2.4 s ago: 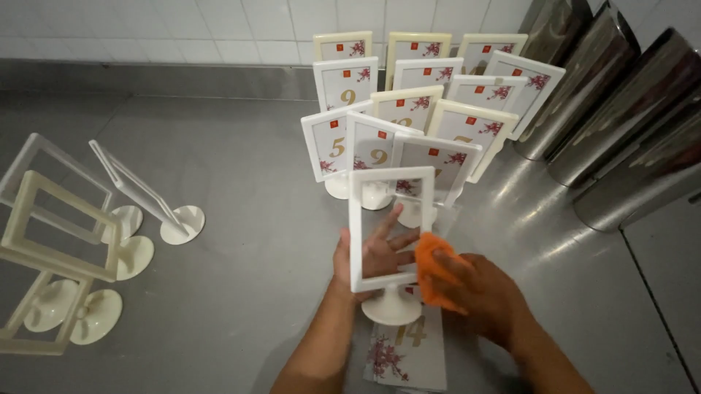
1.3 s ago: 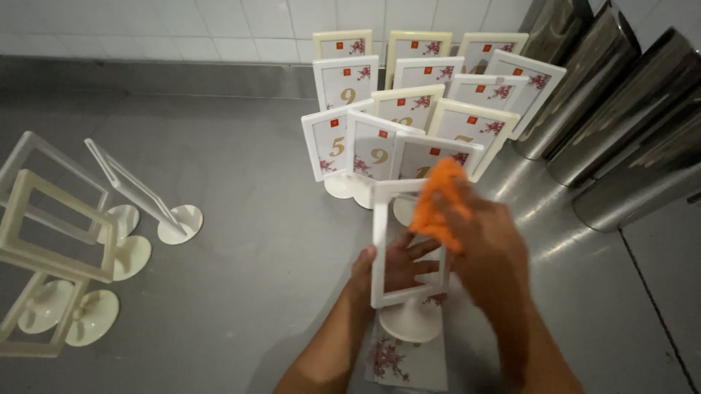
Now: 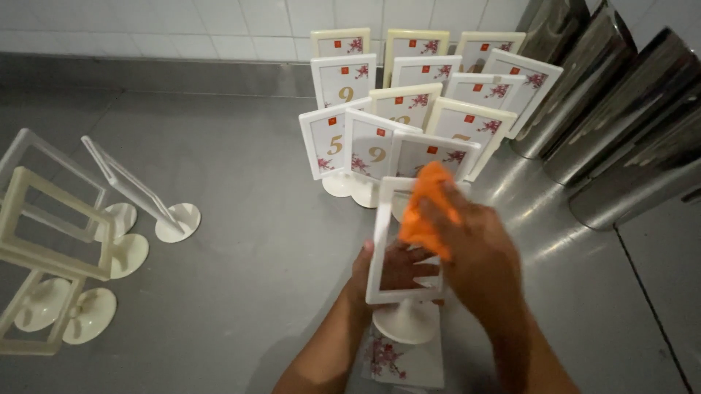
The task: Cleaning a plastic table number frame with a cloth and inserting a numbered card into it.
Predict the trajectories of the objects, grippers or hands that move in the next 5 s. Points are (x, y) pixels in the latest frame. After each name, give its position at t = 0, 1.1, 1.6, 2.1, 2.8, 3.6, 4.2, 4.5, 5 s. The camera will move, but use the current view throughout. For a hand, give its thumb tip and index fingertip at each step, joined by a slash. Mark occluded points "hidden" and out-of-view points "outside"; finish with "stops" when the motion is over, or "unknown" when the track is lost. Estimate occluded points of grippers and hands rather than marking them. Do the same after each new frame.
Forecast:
empty white plastic frame stand: (405, 245) (417, 247) (410, 255) (422, 246) (426, 250) (405, 241) (387, 224) (383, 219) (404, 220)
orange cloth: (429, 210) (399, 242) (429, 219) (401, 270) (406, 273) (407, 301) (435, 272) (502, 256) (523, 265)
left hand: (366, 234)/(431, 224) (359, 217)/(419, 212) (375, 229)/(437, 250) (381, 231)/(432, 230) (377, 229)/(434, 234) (350, 223)/(423, 219) (334, 220)/(404, 202) (331, 219)/(399, 194) (402, 242)/(391, 188)
right hand: (436, 241)/(426, 201) (408, 272)/(387, 238) (429, 242)/(425, 207) (405, 286)/(383, 261) (401, 293)/(387, 262) (419, 323)/(394, 301) (438, 290)/(421, 265) (469, 262)/(479, 225) (415, 293)/(424, 263)

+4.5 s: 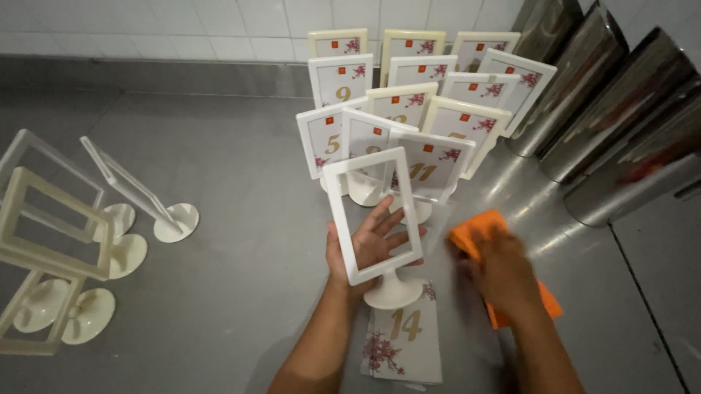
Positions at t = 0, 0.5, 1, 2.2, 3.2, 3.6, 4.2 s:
empty white plastic frame stand: (376, 222) (397, 223) (410, 223) (382, 225) (385, 219) (381, 223) (385, 228)
orange cloth: (493, 257) (511, 266) (511, 266) (468, 250) (408, 291) (434, 286) (429, 292)
left hand: (325, 223)/(391, 197) (394, 245)/(384, 191) (343, 217)/(407, 200) (319, 221)/(401, 202) (330, 220)/(402, 201) (327, 221)/(399, 200) (332, 222)/(404, 204)
right hand: (461, 263)/(471, 227) (407, 295)/(416, 265) (461, 253)/(453, 231) (468, 266)/(466, 225) (416, 324)/(408, 279) (443, 307)/(423, 266) (438, 306)/(424, 282)

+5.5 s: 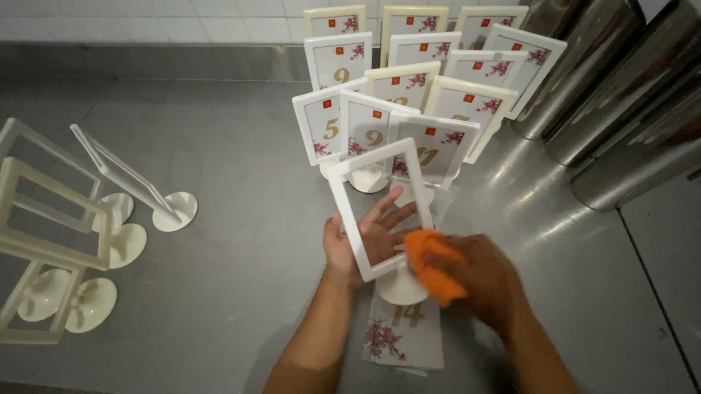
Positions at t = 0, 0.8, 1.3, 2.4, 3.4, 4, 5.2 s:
empty white plastic frame stand: (383, 216) (390, 206) (399, 206) (397, 216) (419, 233) (412, 222) (412, 225)
orange cloth: (435, 265) (422, 268) (408, 287) (434, 256) (460, 229) (465, 181) (442, 177)
left hand: (333, 210)/(403, 190) (338, 208)/(408, 192) (352, 215)/(413, 194) (345, 210)/(413, 198) (368, 224)/(435, 212) (360, 216)/(429, 205) (363, 220)/(431, 203)
right hand: (439, 287)/(429, 257) (426, 287)/(420, 259) (411, 308)/(397, 279) (439, 269)/(431, 248) (455, 240)/(459, 222) (456, 195)/(467, 171) (445, 194)/(442, 164)

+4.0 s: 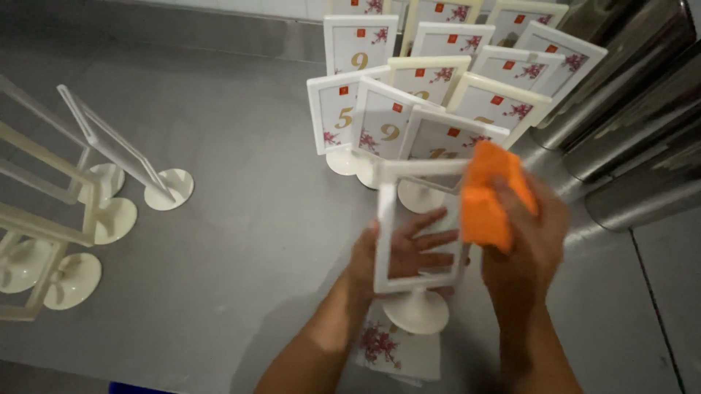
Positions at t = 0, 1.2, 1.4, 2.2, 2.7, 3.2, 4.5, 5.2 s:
empty white plastic frame stand: (423, 232) (423, 235) (423, 237) (422, 236) (429, 229) (419, 222) (376, 208) (395, 201)
orange cloth: (491, 197) (474, 191) (475, 200) (417, 219) (410, 266) (404, 293) (511, 254) (525, 269)
left hand: (367, 220)/(442, 214) (371, 225)/(443, 212) (366, 211)/(451, 220) (368, 215)/(428, 209) (377, 203)/(443, 215) (358, 204)/(434, 215) (320, 204)/(398, 187) (342, 192)/(363, 194)
right hand: (476, 210)/(494, 186) (464, 207)/(467, 175) (457, 210)/(472, 178) (405, 232)/(406, 199) (403, 269)/(390, 246) (394, 308)/(375, 282) (467, 257)/(481, 223) (415, 237)/(419, 232)

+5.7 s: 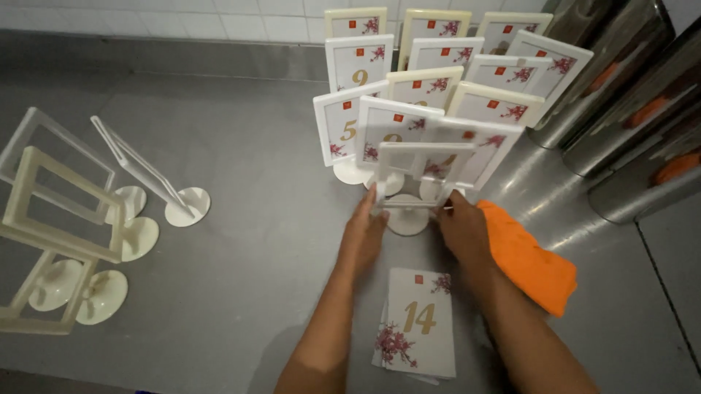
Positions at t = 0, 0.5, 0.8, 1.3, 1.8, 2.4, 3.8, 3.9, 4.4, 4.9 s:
orange cloth: (528, 258) (528, 258) (528, 258) (528, 258) (528, 258) (516, 243) (423, 269) (418, 273) (414, 276) (424, 270)
clear plastic sheet: (417, 323) (417, 323) (417, 323) (419, 317) (445, 284) (419, 263) (424, 270) (423, 265) (416, 266) (406, 258)
white frame stand with number 11 card: (469, 154) (492, 158) stops
left hand: (386, 210)/(373, 181) (400, 220)/(369, 180) (414, 260)/(401, 237) (410, 268)/(409, 248) (418, 242)/(462, 238) (379, 221)/(430, 211) (381, 233)/(444, 218) (379, 231)/(440, 220) (382, 226)/(435, 211) (367, 222)/(420, 207)
right hand: (436, 207)/(442, 199) (450, 212)/(458, 190) (444, 282)/(440, 253) (444, 269)/(450, 260) (479, 243)/(481, 224) (520, 242)/(515, 221) (436, 295)/(418, 265) (432, 306)/(415, 273) (430, 309)/(408, 267) (439, 294)/(420, 264)

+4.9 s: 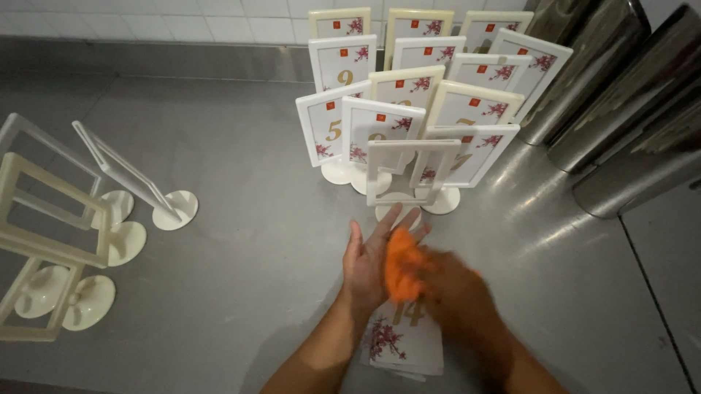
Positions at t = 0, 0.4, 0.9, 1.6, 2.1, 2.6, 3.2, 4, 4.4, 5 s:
orange cloth: (404, 266) (391, 295) (393, 289) (452, 231) (455, 233) (435, 240) (394, 284) (420, 256) (436, 243) (483, 229)
clear plastic sheet: (389, 254) (385, 249) (388, 250) (415, 261) (420, 261) (413, 261) (396, 262) (376, 242) (401, 258) (400, 258)
left hand: (351, 220)/(403, 204) (340, 217)/(395, 199) (347, 218)/(395, 197) (381, 230)/(433, 222) (387, 237)/(432, 232) (382, 236)/(429, 227) (366, 220)/(414, 210) (339, 213)/(391, 196) (377, 225)/(425, 219) (375, 219)/(423, 220)
right hand: (423, 289)/(403, 260) (413, 314)/(387, 292) (418, 311)/(391, 283) (461, 260)/(457, 226) (458, 261)/(459, 228) (445, 268)/(437, 235) (417, 321)/(393, 282) (435, 282)/(422, 251) (446, 272)/(443, 237) (481, 243)/(487, 215)

